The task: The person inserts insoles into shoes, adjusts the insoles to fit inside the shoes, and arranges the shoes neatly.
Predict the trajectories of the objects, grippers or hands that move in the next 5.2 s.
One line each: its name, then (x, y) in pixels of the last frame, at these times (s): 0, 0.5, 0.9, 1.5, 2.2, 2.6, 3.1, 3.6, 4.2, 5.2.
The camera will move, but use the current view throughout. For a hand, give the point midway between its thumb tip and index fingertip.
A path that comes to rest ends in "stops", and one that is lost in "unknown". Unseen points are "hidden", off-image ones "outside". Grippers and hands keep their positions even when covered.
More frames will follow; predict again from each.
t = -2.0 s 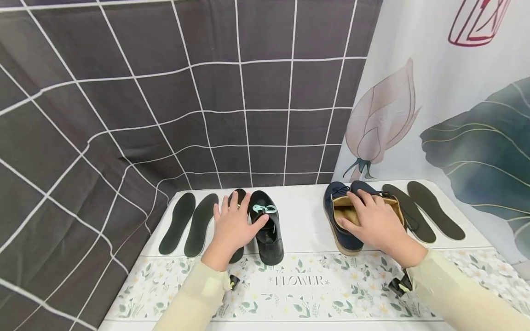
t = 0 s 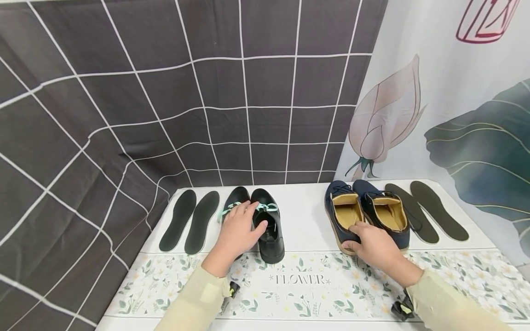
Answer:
navy shoe with tan lining: (344, 214) (343, 211) (337, 209) (334, 204) (328, 206) (323, 213) (318, 224) (314, 233) stops
left hand: (265, 212) (275, 211) (292, 211) (307, 203) (319, 210) (315, 217) (310, 228) (308, 237) (307, 240) (305, 229)
right hand: (350, 239) (349, 241) (344, 241) (342, 241) (337, 248) (331, 256) (326, 266) (320, 273) stops

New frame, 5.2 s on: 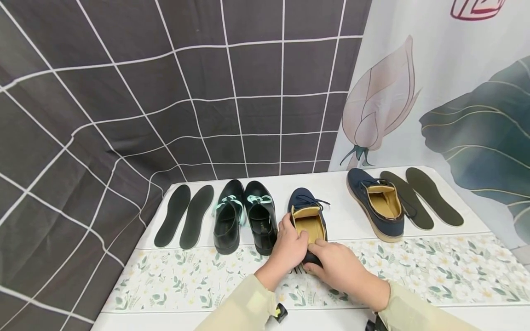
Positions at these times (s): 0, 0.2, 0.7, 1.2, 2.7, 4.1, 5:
dark olive insole: (434, 196) (434, 196) (434, 196) (434, 196) (434, 196) (426, 189) (433, 196)
right hand: (311, 266) (312, 265) (311, 267) (312, 266) (405, 207) (429, 199) (443, 204)

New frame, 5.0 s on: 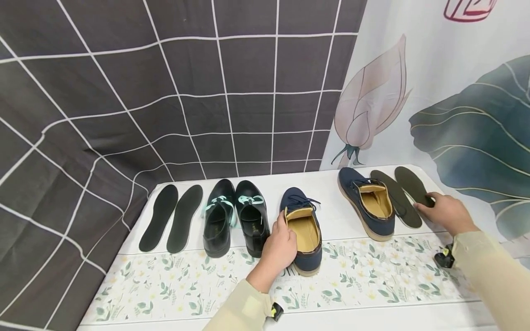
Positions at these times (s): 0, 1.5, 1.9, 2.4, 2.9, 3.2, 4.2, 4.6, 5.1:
dark olive insole: (422, 195) (430, 205) (434, 209) (435, 208) (434, 207) (441, 197) (386, 211) (369, 226) (350, 250)
right hand: (431, 202) (432, 208) (432, 208) (437, 216) (441, 217) (444, 206) (388, 215) (373, 231) (354, 255)

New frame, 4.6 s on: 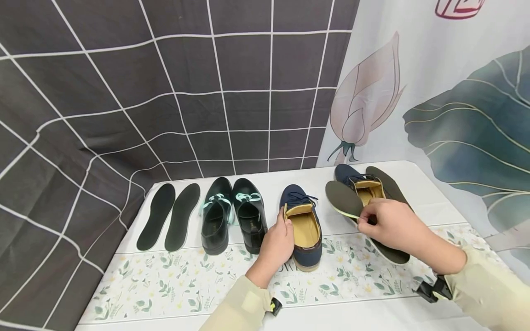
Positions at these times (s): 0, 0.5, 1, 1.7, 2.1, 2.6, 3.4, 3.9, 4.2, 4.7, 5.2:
dark olive insole: (364, 221) (347, 243) (335, 251) (322, 249) (318, 245) (313, 240) (309, 237) (307, 239) (307, 238) (305, 236) (302, 231)
right hand: (368, 226) (350, 249) (340, 255) (326, 251) (321, 247) (317, 244) (310, 240) (313, 251) (318, 257) (315, 251) (310, 241)

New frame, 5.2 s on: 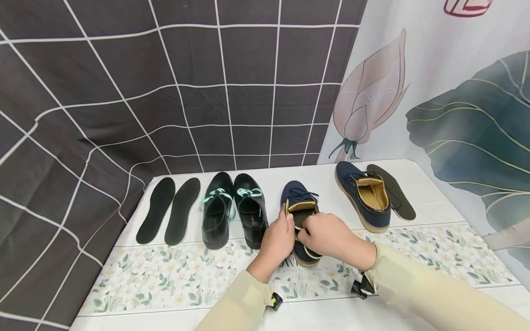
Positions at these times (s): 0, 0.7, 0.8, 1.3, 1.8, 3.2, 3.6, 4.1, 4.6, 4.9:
navy shoe with tan lining: (301, 222) (301, 222) (301, 222) (301, 222) (300, 222) (302, 222) (302, 221) (308, 219) (322, 205) (327, 200)
dark olive insole: (305, 227) (304, 227) (304, 227) (304, 224) (301, 222) (303, 225) (304, 225) (310, 221) (323, 207) (329, 201)
left hand: (291, 209) (291, 209) (291, 209) (291, 210) (292, 211) (292, 212) (293, 213) (294, 218) (300, 209) (310, 206)
right hand: (312, 237) (309, 236) (310, 239) (314, 243) (308, 234) (308, 255) (309, 254) (315, 246) (331, 232) (337, 224)

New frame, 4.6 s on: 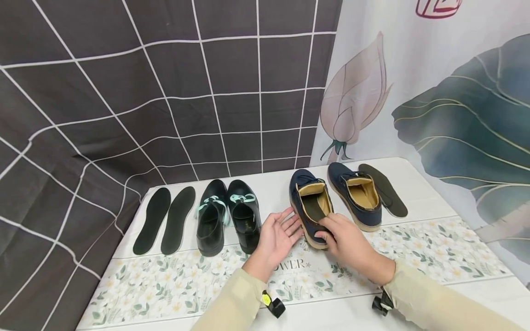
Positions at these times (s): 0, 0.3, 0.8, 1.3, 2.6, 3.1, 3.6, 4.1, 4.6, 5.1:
navy shoe with tan lining: (312, 207) (319, 201) (324, 199) (322, 197) stops
navy shoe with tan lining: (355, 195) (355, 195) (355, 195) (355, 195) (355, 195) (356, 194) (357, 192) (357, 192) (361, 187) (350, 180)
dark olive insole: (314, 209) (320, 202) (324, 200) stops
left hand: (292, 212) (302, 208) (309, 216) (307, 223) (289, 242) (287, 244) (287, 246) (284, 248) (284, 247) (285, 242)
right hand: (322, 232) (327, 224) (332, 220) (332, 218) (367, 215) (370, 224) (371, 227) (371, 227) (373, 223) (366, 225)

